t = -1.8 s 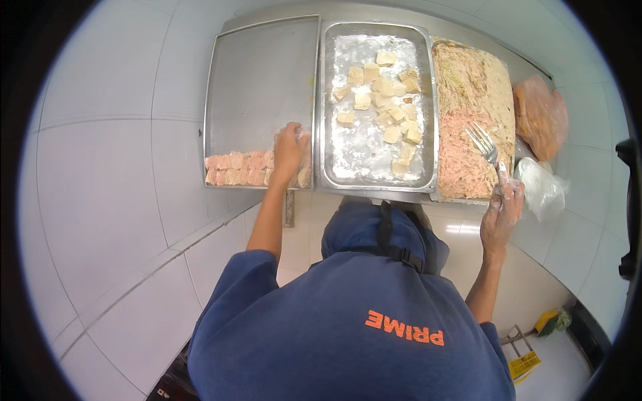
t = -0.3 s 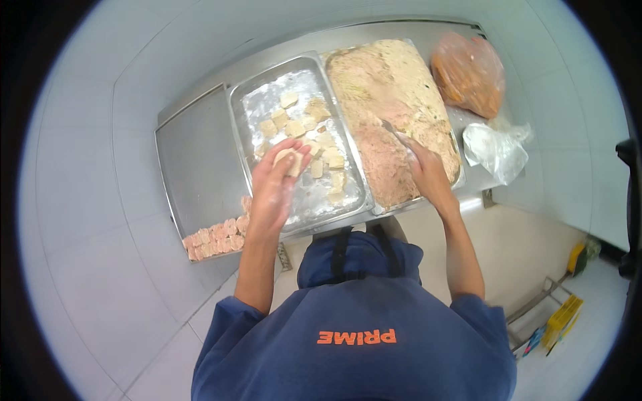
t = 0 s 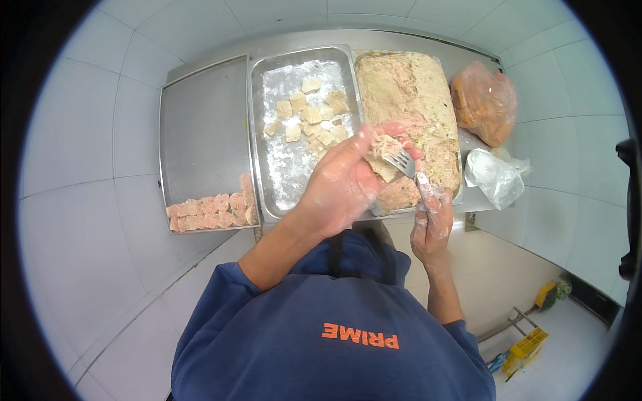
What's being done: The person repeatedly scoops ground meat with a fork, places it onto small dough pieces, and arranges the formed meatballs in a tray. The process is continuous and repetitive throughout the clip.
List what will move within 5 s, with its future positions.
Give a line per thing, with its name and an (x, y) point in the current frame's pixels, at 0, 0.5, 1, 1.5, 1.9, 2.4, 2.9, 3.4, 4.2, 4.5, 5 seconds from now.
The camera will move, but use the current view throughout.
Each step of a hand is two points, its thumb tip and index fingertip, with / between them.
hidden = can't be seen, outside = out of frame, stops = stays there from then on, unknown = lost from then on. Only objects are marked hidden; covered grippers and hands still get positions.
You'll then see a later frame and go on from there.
metal fork: (410, 168) (414, 185) (409, 173) (400, 165) (387, 171) (394, 172) (406, 168) (393, 170) (431, 163) (429, 161) (451, 151)
square dough piece: (384, 158) (356, 155) (349, 176) (330, 131) (328, 139) (340, 148) (337, 166) (318, 174) (234, 181) stops
left hand: (366, 133)/(404, 133) (349, 134)/(376, 125) (357, 152)/(378, 170) (326, 129)/(337, 121) (320, 124)/(342, 113) (329, 126)/(355, 126) (343, 131)/(365, 146) (325, 135)/(340, 165) (235, 180)/(229, 173) (289, 147)/(283, 142) (300, 134)/(281, 128)
right hand: (422, 207)/(417, 181) (427, 214)/(418, 190) (434, 194)/(420, 174) (426, 196)/(412, 172) (405, 205)/(392, 178) (412, 205)/(398, 181) (430, 190)/(415, 171) (425, 190)/(405, 173) (445, 198)/(439, 171) (442, 195)/(436, 171) (455, 173)/(453, 145)

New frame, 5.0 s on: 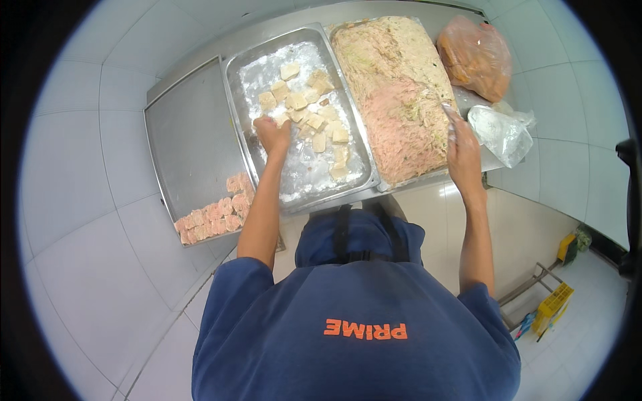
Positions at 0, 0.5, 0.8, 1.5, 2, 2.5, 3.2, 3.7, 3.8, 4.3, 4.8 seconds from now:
metal fork: (448, 112) (433, 94) (425, 99) (396, 116) (390, 152) (397, 143) (393, 135) (382, 139) (383, 142) (405, 141) (394, 159)
square dough piece: (281, 120) (288, 121) (280, 123) (286, 131) (274, 144) (280, 148) (269, 138) (282, 146) (277, 146) (294, 160) (302, 179)
left hand: (289, 121)/(269, 120) (278, 123)/(277, 119) (268, 120)/(278, 111) (304, 113)/(316, 94) (301, 115)/(334, 92) (315, 116)/(347, 106) (284, 107)/(302, 96) (295, 118)/(308, 102) (294, 117)/(307, 99) (303, 113)/(335, 117) (321, 97)/(354, 159)
right hand: (457, 135)/(449, 105) (440, 109)/(437, 98) (436, 110)/(431, 98) (417, 161)/(405, 131) (410, 178)/(398, 156) (424, 167)/(405, 151) (428, 161)/(406, 140) (415, 173)/(393, 147) (415, 175)/(394, 151) (428, 172)/(414, 149) (429, 175)/(408, 162)

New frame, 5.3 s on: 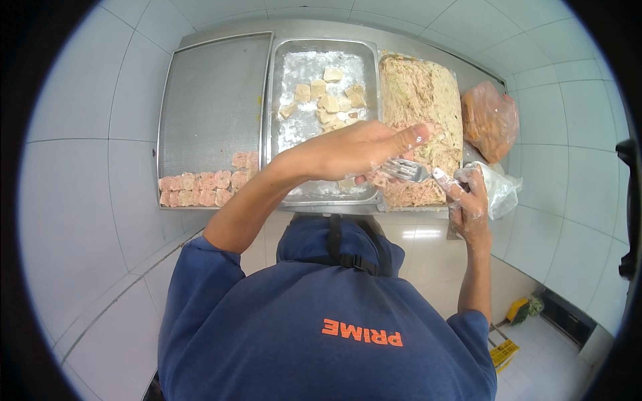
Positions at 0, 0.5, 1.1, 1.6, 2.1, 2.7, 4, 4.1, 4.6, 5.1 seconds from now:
metal fork: (420, 173) (427, 169) (418, 171) (421, 172) (437, 166) (444, 164) (437, 183) (436, 175) (421, 179) (416, 186)
square dough piece: (382, 170) (376, 144) (367, 135) (339, 159) (223, 157) (227, 162) stops
square dough piece: hidden hidden hidden hidden (323, 135) (331, 134) (361, 137) (372, 137) (431, 152) (417, 145)
left hand: (421, 128)/(395, 173) (379, 91)/(403, 130) (366, 86)/(395, 116) (352, 131)/(355, 141) (220, 156)/(216, 145) (325, 141)/(322, 132) (335, 131)/(336, 126) (349, 132)/(350, 127) (404, 134)/(423, 135) (394, 130)/(413, 125)
right hand: (447, 192)/(435, 175) (446, 193)/(440, 173) (435, 196)/(430, 176) (451, 195)/(440, 175) (452, 196)/(448, 173) (455, 198)/(454, 176) (446, 203)/(444, 188) (447, 205)/(446, 187) (430, 218)/(428, 190) (427, 221)/(427, 194)

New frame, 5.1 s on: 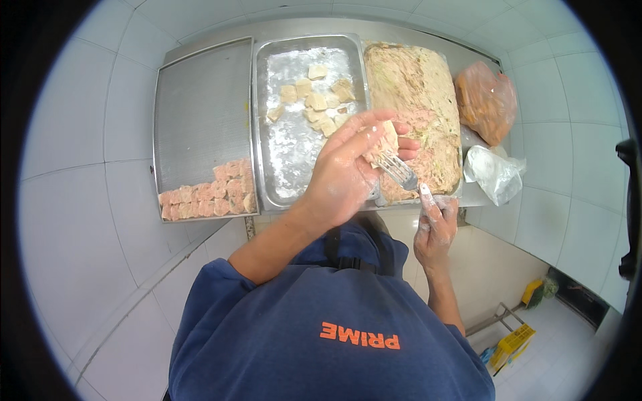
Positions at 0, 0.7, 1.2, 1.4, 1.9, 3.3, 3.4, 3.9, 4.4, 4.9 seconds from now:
metal fork: (408, 179) (430, 176) (425, 169) (418, 169) (407, 176) (425, 161) (421, 162) (411, 169) (411, 168) (434, 159)
square dough piece: (383, 143) (375, 171) (378, 139) (385, 146) (379, 140) (352, 127) (354, 129) (363, 138) (275, 133) (208, 174)
left hand: (372, 124)/(394, 117) (393, 127)/(400, 166) (371, 129)/(381, 120) (379, 130)/(397, 123) (372, 120)/(397, 117) (356, 121)/(363, 115) (357, 122)/(359, 111) (360, 116)/(380, 111) (276, 131)/(279, 116) (209, 170)/(203, 163)
right hand: (424, 216)/(420, 188) (452, 199)/(442, 181) (440, 205)/(435, 178) (430, 209)/(427, 180) (423, 210)/(419, 184) (449, 190)/(439, 167) (441, 191)/(433, 168) (432, 197)/(423, 175) (435, 198)/(423, 175) (446, 196)/(442, 170)

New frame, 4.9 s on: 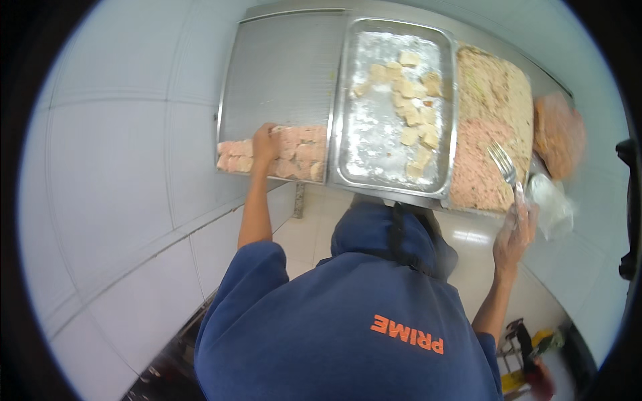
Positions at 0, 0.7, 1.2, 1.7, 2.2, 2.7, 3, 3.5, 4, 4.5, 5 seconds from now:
metal fork: (511, 176) (543, 194) (511, 179) (506, 192) (498, 193) (493, 196) (493, 195) (513, 188) (501, 183) (483, 183) (490, 196)
square dough piece: (409, 136) (418, 136) (422, 134) (455, 137) (523, 174) (508, 160) (499, 174) (482, 174) (488, 158) (498, 156) (485, 149)
left hand: (279, 130)/(273, 122) (407, 143)/(412, 131) (407, 134)/(408, 123) (435, 125)/(440, 121) (500, 145)/(519, 155) (485, 127)/(512, 141) (497, 142)/(503, 173) (492, 137)/(493, 167) (484, 139)/(492, 139) (479, 130)/(492, 131) (473, 119)/(492, 132)
right hand: (512, 215)/(516, 189) (535, 238)/(543, 216) (508, 198)/(512, 183) (508, 211)/(509, 195) (498, 230)/(507, 204) (494, 231)/(501, 206) (507, 228)/(507, 204) (523, 220)/(523, 198) (504, 222)/(509, 197) (487, 224)/(491, 199) (494, 228)/(496, 205)

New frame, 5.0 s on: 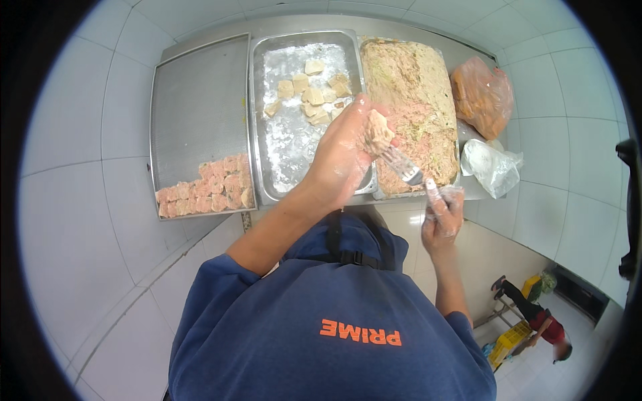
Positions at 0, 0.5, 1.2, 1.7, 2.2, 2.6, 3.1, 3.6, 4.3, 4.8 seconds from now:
metal fork: (413, 175) (412, 171) (425, 162) (441, 154) (450, 155) (472, 167) (472, 169) (470, 162) (454, 170) (440, 183)
square dough piece: (377, 132) (388, 158) (285, 128) (193, 171) stops
square dough piece: (333, 134) (333, 134) (333, 134) (333, 134) (333, 134) (331, 134) (315, 153) (322, 144) (307, 135) (322, 133)
left hand: (365, 107)/(390, 114) (399, 120)/(404, 157) (290, 127)/(295, 125) (195, 168)/(190, 161) (311, 137)/(310, 130) (334, 138)/(325, 131) (314, 160)/(314, 145) (319, 144)/(320, 135) (307, 130)/(312, 123) (322, 128)/(328, 121)
right hand: (428, 204)/(420, 182) (447, 192)/(433, 174) (453, 186)/(441, 169) (459, 189)/(453, 167) (460, 191)/(458, 169) (474, 200)/(475, 179) (472, 203)/(475, 182) (470, 197)/(474, 174) (457, 193)/(458, 178) (444, 198)/(443, 184)

